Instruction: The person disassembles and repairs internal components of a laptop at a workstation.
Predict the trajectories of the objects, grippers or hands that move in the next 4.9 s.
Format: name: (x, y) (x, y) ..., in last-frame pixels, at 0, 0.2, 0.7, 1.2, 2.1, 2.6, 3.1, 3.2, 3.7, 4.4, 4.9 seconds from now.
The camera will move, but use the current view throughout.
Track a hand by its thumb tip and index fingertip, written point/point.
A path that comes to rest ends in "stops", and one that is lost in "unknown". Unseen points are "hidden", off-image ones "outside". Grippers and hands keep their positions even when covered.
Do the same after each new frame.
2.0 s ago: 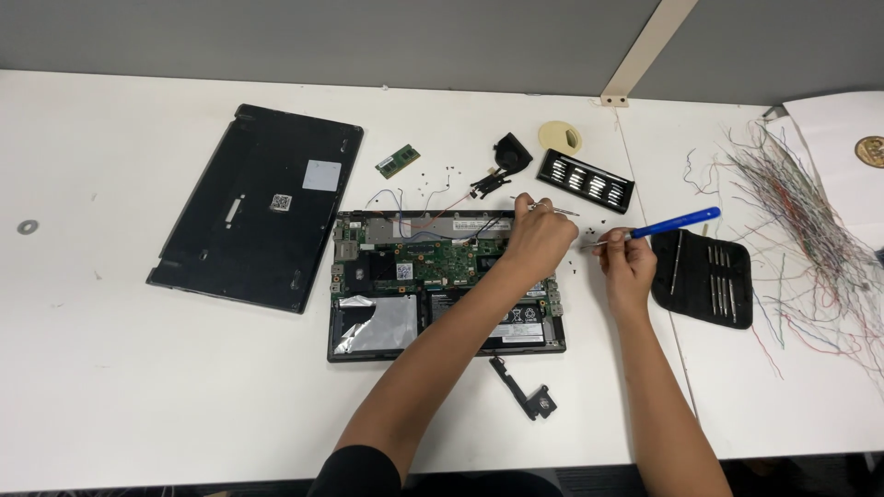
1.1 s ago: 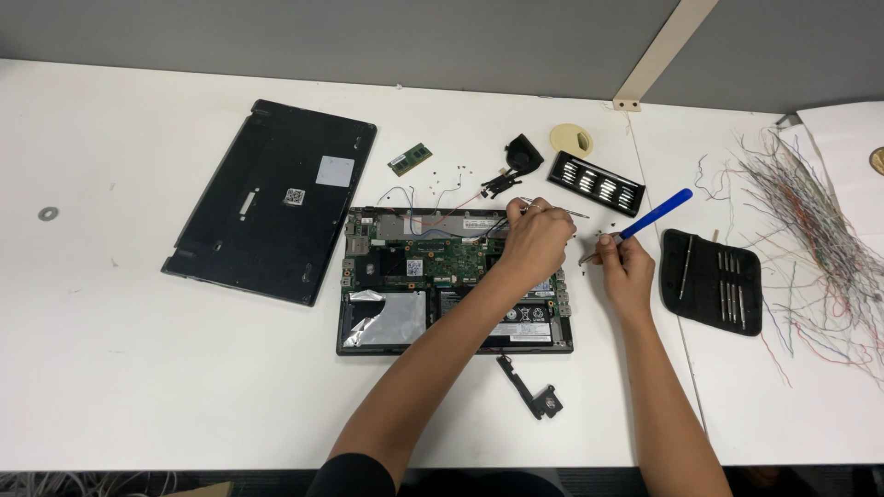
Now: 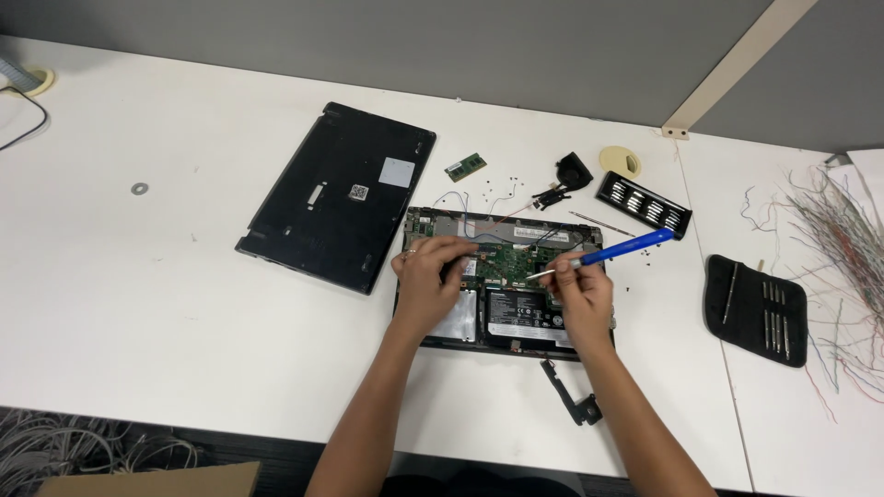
blue-handled screwdriver: (610, 253) (573, 255) (566, 258) (557, 276) (549, 276) (546, 276) (545, 276) (546, 276) (541, 280) (553, 271) (563, 269)
left hand: (466, 263)/(475, 249) (497, 331)/(487, 260) (502, 348)/(489, 281) (500, 347)/(483, 266) (501, 347)/(480, 262) (499, 348)/(478, 263) (500, 348)/(480, 264) (500, 348)/(479, 265) (501, 345)/(479, 289) (500, 339)/(478, 306) (503, 343)/(483, 286)
right hand: (561, 261)/(553, 268) (531, 265)/(523, 271) (520, 271)/(515, 274) (508, 283)/(504, 284) (500, 286)/(497, 287) (501, 286)/(499, 288) (499, 287)/(498, 289) (501, 287)/(499, 289) (496, 290)/(498, 292) (504, 282)/(504, 284) (513, 279)/(512, 282)

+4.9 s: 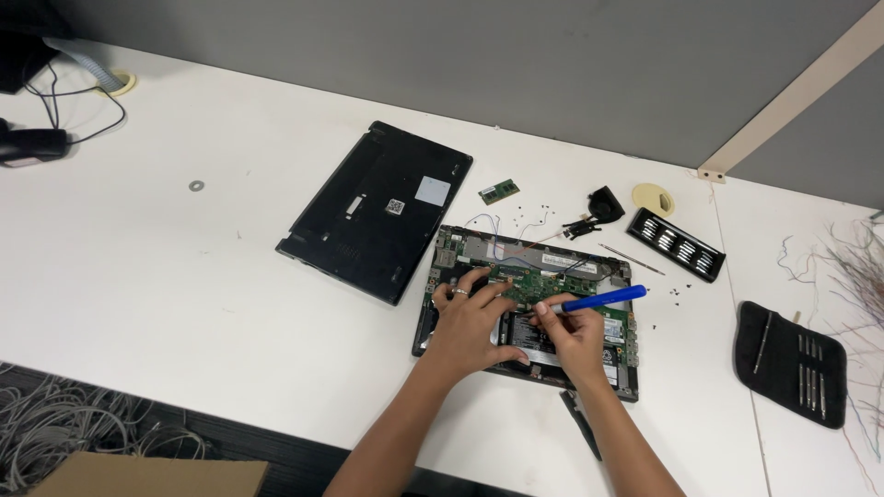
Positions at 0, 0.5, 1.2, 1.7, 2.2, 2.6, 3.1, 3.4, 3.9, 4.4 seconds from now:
blue-handled screwdriver: (591, 301) (615, 319) (760, 319) (749, 261) (741, 258) (741, 259) (770, 270) (763, 274) (601, 291) (576, 309)
left hand: (527, 370)/(510, 312) (520, 372)/(520, 321) (524, 374)/(521, 326) (523, 376)/(525, 323) (524, 372)/(523, 324) (523, 373)/(523, 324) (523, 353)/(522, 324) (496, 325)/(520, 322) (505, 379)/(507, 338) (498, 377)/(496, 351)
right hand: (540, 307)/(539, 310) (559, 318)/(556, 320) (708, 292)/(707, 291) (700, 265)/(697, 278) (694, 267)/(695, 277) (693, 267)/(696, 271) (716, 269)/(709, 277) (709, 269)/(698, 278) (563, 311)/(556, 319) (530, 327)/(526, 332)

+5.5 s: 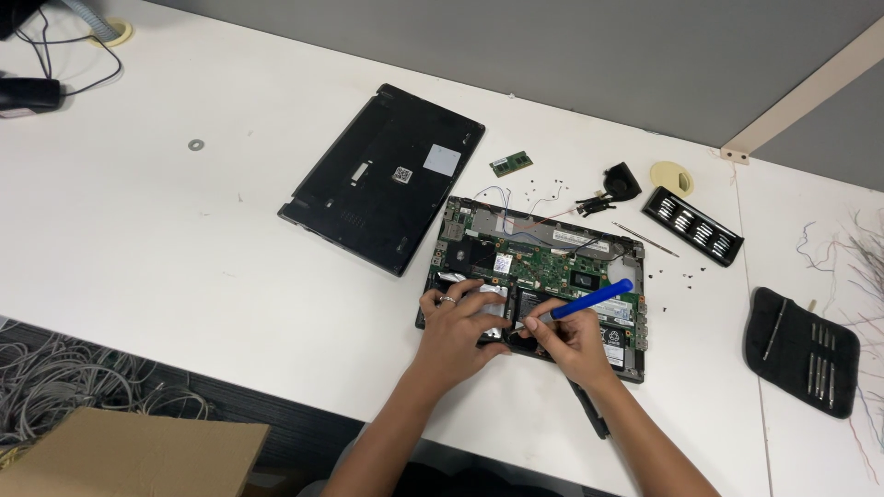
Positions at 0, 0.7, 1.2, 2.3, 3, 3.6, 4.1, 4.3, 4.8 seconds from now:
left hand: (507, 358)/(504, 329) (507, 358)/(504, 330) (506, 357)/(504, 331) (506, 358)/(503, 329) (504, 358)/(501, 331) (504, 356)/(501, 330) (505, 356)/(502, 331) (504, 356)/(505, 336) (494, 341)/(496, 343)

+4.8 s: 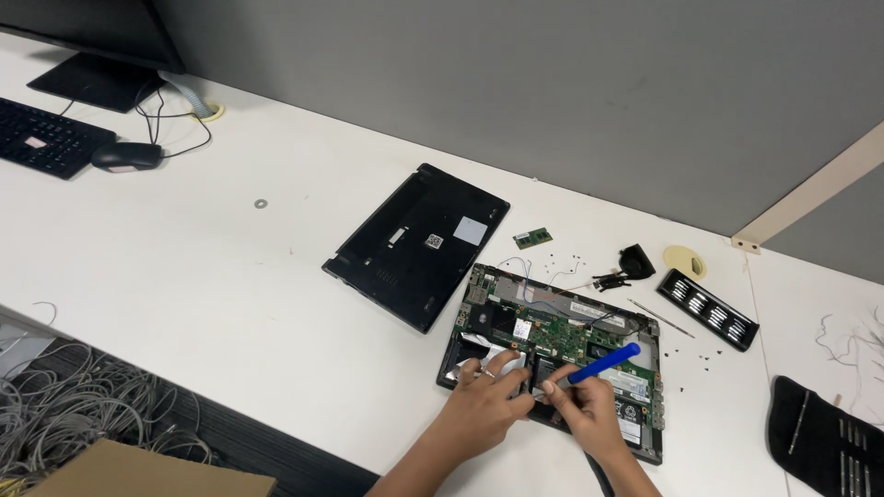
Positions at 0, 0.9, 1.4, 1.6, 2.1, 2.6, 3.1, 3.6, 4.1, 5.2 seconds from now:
blue-handled screwdriver: (594, 369) (597, 366) (602, 361) (598, 350) (593, 321) (595, 326) (590, 322) (586, 323) (581, 330) (577, 326)
left hand: (515, 408)/(517, 411) (527, 421)/(525, 396) (553, 371)/(538, 370) (608, 358)/(597, 329) (597, 328)/(595, 308) (596, 335)/(597, 313) (591, 331)/(592, 311) (584, 333)/(586, 315) (578, 345)/(582, 323) (569, 330)/(592, 314)
right hand: (547, 386)/(547, 390) (550, 384)/(550, 388) (558, 381)/(555, 388) (556, 385)/(558, 394) (561, 354)/(566, 353) (556, 355)/(560, 355) (552, 355)/(558, 355) (551, 355)/(557, 350) (550, 358)/(558, 353) (556, 357)/(558, 345)

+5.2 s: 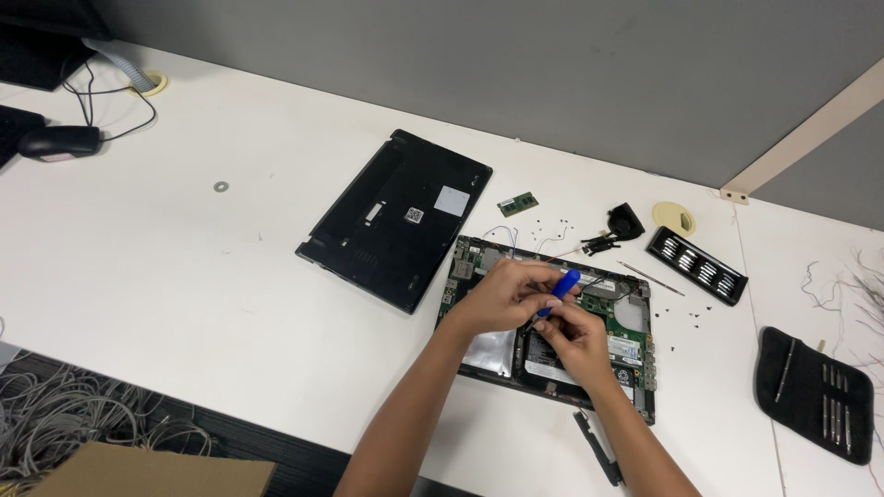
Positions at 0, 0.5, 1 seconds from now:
left hand: (549, 298)/(572, 280) (556, 306)/(569, 284) (568, 315)/(575, 287)

